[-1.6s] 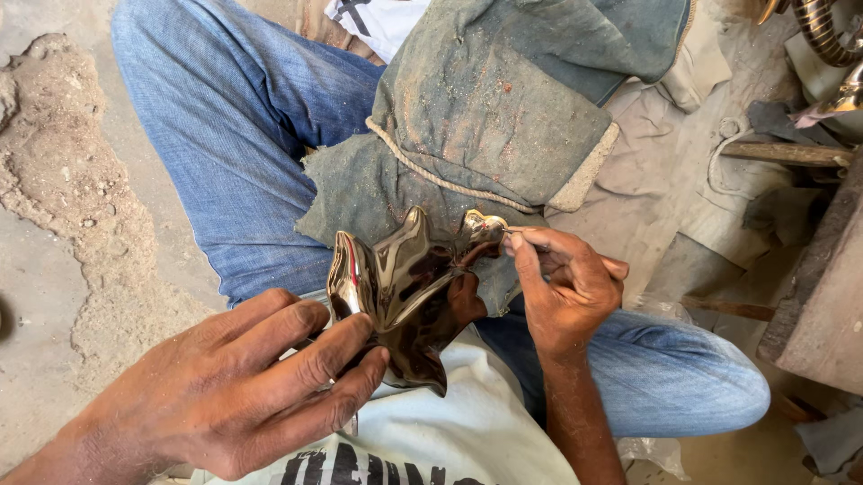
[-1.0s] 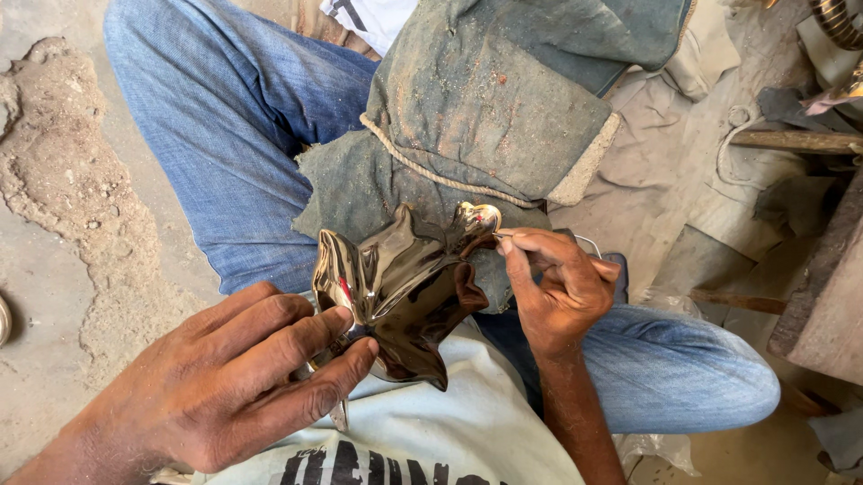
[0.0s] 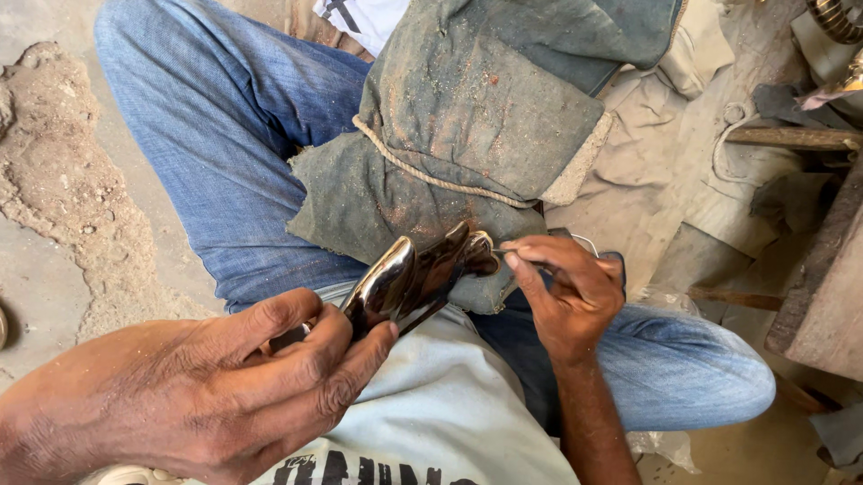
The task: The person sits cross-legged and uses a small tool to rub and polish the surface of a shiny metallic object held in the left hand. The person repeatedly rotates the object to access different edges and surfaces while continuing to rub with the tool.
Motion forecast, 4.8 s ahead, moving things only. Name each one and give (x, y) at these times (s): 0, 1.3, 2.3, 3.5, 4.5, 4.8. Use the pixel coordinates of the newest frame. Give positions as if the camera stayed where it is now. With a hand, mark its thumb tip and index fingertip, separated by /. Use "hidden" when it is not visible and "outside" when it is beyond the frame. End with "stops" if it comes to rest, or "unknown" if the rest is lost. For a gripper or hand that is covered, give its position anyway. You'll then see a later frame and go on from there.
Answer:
shiny lotus-shaped brass ornament: (399, 287) (401, 274) (401, 283) (410, 279) (418, 255) (410, 243)
small thin metal hand tool: (529, 252) (527, 260) (524, 256) (509, 274) (540, 269) (535, 273)
left hand: (281, 375)/(365, 347) (277, 373)/(353, 339) (310, 424)/(372, 376) (324, 398)/(390, 332) (312, 318)/(382, 281) (306, 295)/(377, 267)
right hand: (510, 254)/(524, 250) (508, 268)/(521, 260) (504, 254)/(519, 246) (487, 276)/(503, 270) (528, 268)/(544, 266) (511, 280)/(538, 260)

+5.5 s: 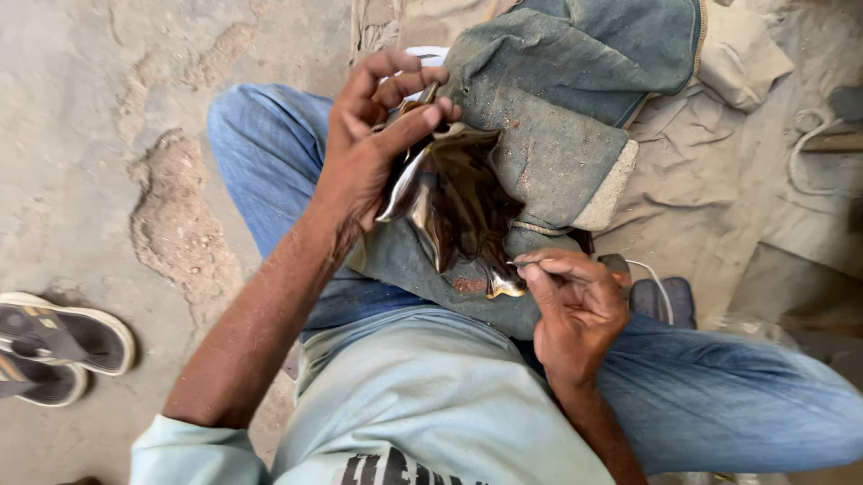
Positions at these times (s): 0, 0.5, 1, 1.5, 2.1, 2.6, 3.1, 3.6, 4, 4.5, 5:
small thin metal hand tool: (545, 267) (538, 259) (532, 249) (532, 247) (524, 261) (511, 271) (529, 266) (530, 257) (528, 257) (516, 269) (512, 279)
left hand: (432, 118)/(415, 70) (470, 100)/(462, 74) (476, 102)/(463, 81) (473, 100)/(462, 80) (473, 94)/(464, 80) (468, 94)/(460, 79) (468, 93)/(461, 80) (468, 97)/(448, 91) (465, 97)/(445, 97) (464, 95)/(448, 97) (468, 101)/(458, 81)
right hand: (530, 272)/(546, 265) (521, 257)/(535, 247) (520, 251)/(530, 239) (517, 247)/(528, 237) (512, 260)/(522, 257) (499, 269)/(504, 270) (516, 262)/(526, 258) (516, 255)/(527, 248) (513, 254)/(525, 249) (503, 266)/(513, 264) (498, 278)/(505, 274)

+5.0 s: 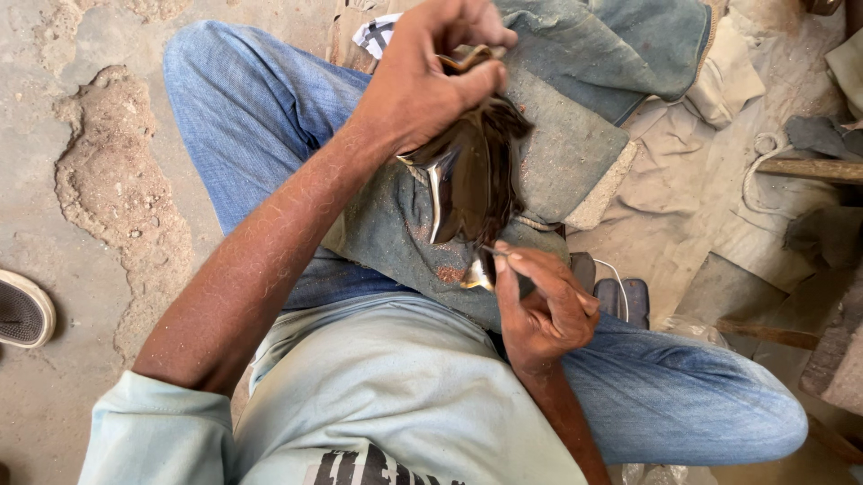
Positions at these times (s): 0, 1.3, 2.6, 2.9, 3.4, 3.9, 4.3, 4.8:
shiny lotus-shaped brass ornament: (472, 162) (508, 184) (518, 175) stops
small thin metal hand tool: (518, 260) (544, 264) (519, 245) (516, 242) (513, 246) (510, 254) (512, 265) (505, 251)
left hand: (505, 64)/(499, 38) (599, 124)/(581, 106) (590, 109)/(556, 80) (594, 107)/(558, 78) (595, 106)/(559, 79) stops
right hand: (501, 259)/(513, 255) (516, 248)/(534, 238) (495, 234)/(497, 226) (493, 229)/(492, 220) (493, 235)/(492, 227) (493, 244)/(492, 240) (494, 253)/(494, 255) (487, 243)/(489, 238)

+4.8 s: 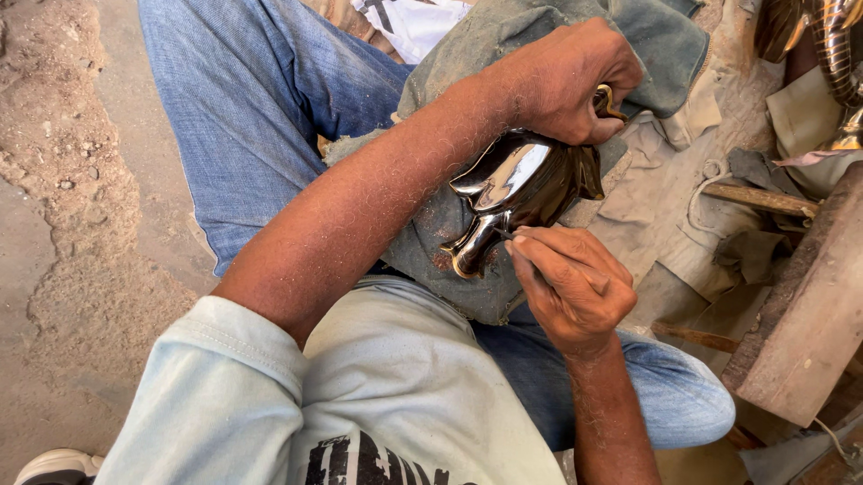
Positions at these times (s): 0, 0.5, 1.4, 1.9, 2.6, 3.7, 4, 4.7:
shiny lotus-shaped brass ornament: (529, 178) (527, 178) (524, 174) (511, 189) stops
small thin metal hand tool: (531, 253) (533, 258) (523, 254) (593, 302) (525, 271) (535, 287) (506, 375) (583, 212)
left hand: (611, 125)/(586, 94) (609, 127)/(586, 93) (606, 123)/(580, 95) (600, 125)/(577, 107) (555, 93)/(512, 67) (557, 92)/(514, 66) (561, 92)/(519, 62) (553, 95)/(517, 67)
right hand: (511, 243)/(521, 240) (509, 239)/(521, 234) (505, 249)/(515, 250) (586, 306)/(610, 305) (508, 273)/(529, 268) (519, 288)/(533, 290) (488, 369)/(498, 365) (562, 204)/(580, 195)

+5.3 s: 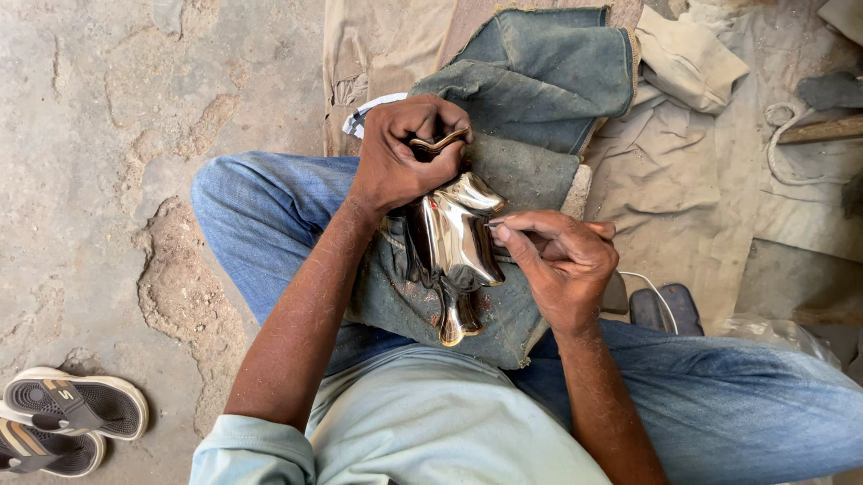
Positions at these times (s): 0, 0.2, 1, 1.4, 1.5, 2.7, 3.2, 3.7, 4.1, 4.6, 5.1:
shiny lotus-shaped brass ornament: (452, 232) (454, 230) (445, 229) (468, 235) (470, 234) (448, 240) (457, 239) (456, 241) (455, 235) (457, 235) (412, 277)
small thin metal hand tool: (529, 230) (531, 238) (534, 261) (559, 257) (560, 257) (539, 266) (539, 238) (535, 233) (539, 251) (567, 276) (583, 300)
left hand: (455, 146)/(408, 150) (455, 145)/(408, 151) (462, 145)/(418, 149) (477, 156)/(434, 151) (479, 155)/(437, 151) (473, 159)/(431, 159) (473, 151)/(429, 148) (476, 152)/(423, 149) (476, 149)/(426, 147) (470, 149)/(424, 143) (355, 265)/(329, 242)
right hand: (505, 229)/(511, 219) (506, 238)/(512, 228) (512, 266)/(516, 257) (537, 263)/(544, 256) (538, 261)/(545, 252) (521, 272)/(523, 260) (516, 239)/(527, 224) (507, 233)/(516, 222) (510, 253)/(517, 247) (545, 275)/(552, 273) (565, 305)/(574, 298)

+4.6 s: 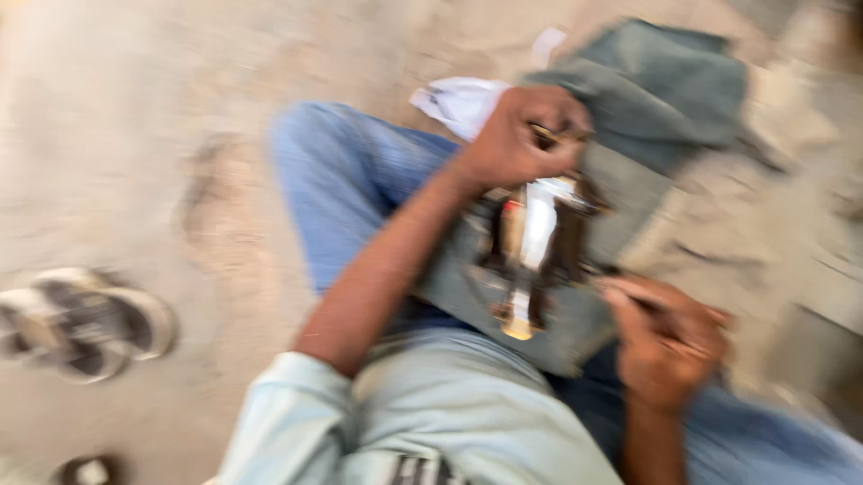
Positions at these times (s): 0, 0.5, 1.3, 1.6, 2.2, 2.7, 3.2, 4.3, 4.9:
shiny lotus-shaped brass ornament: (535, 229) (474, 259) (563, 275) (506, 276) (513, 277) (514, 272) (514, 271) (513, 271) (507, 269)
small thin metal hand tool: (636, 296) (645, 323) (684, 329) (613, 288) (603, 272) (599, 270) (590, 290) (599, 265) (596, 316)
left hand: (574, 148)/(530, 130) (424, 233)/(403, 203) (573, 281)/(583, 240) (534, 193)/(527, 184) (547, 188)/(539, 180) (544, 187)/(533, 180) stops
right hand: (612, 290)/(622, 290) (623, 324)/(637, 319) (671, 331)/(689, 331) (588, 289)/(618, 268) (583, 262)/(593, 252) (574, 263)/(585, 253) (563, 287)/(577, 277) (569, 259)/(583, 252) (575, 305)/(585, 301)

